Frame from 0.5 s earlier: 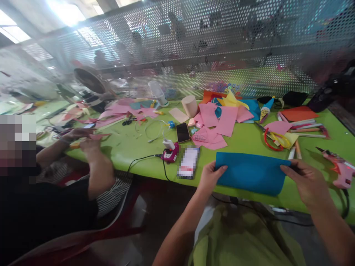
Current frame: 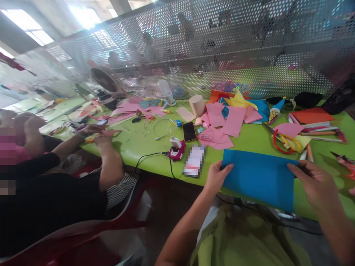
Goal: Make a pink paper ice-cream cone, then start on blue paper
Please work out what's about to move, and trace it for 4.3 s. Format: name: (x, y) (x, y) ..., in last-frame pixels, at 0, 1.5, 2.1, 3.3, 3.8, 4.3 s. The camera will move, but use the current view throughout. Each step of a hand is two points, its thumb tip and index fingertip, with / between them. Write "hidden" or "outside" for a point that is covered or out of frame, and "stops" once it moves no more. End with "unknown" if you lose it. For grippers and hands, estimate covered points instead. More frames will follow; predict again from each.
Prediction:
blue paper sheet: (259, 179) (252, 163) stops
scissors with red and yellow handles: (279, 138) (279, 138) (279, 138) (278, 139) (283, 136) (304, 148)
left hand: (234, 164)/(234, 166) (243, 182)/(250, 171) (250, 184)/(258, 171) (247, 182)/(257, 169) (254, 194)/(254, 175) (246, 179)/(245, 180)
right hand: (288, 166)/(291, 167) (276, 202)/(272, 182) (291, 146)/(286, 139) (282, 148)/(276, 141) (285, 142)/(280, 134) (295, 155)/(292, 144)

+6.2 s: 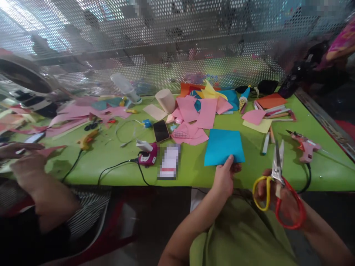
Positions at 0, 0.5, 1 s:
blue paper sheet: (224, 147) (234, 149) (236, 150)
scissors with red and yellow handles: (277, 186) (279, 196) (280, 205)
left hand: (233, 155)/(232, 159) (245, 158)/(244, 162) (247, 159)/(248, 163)

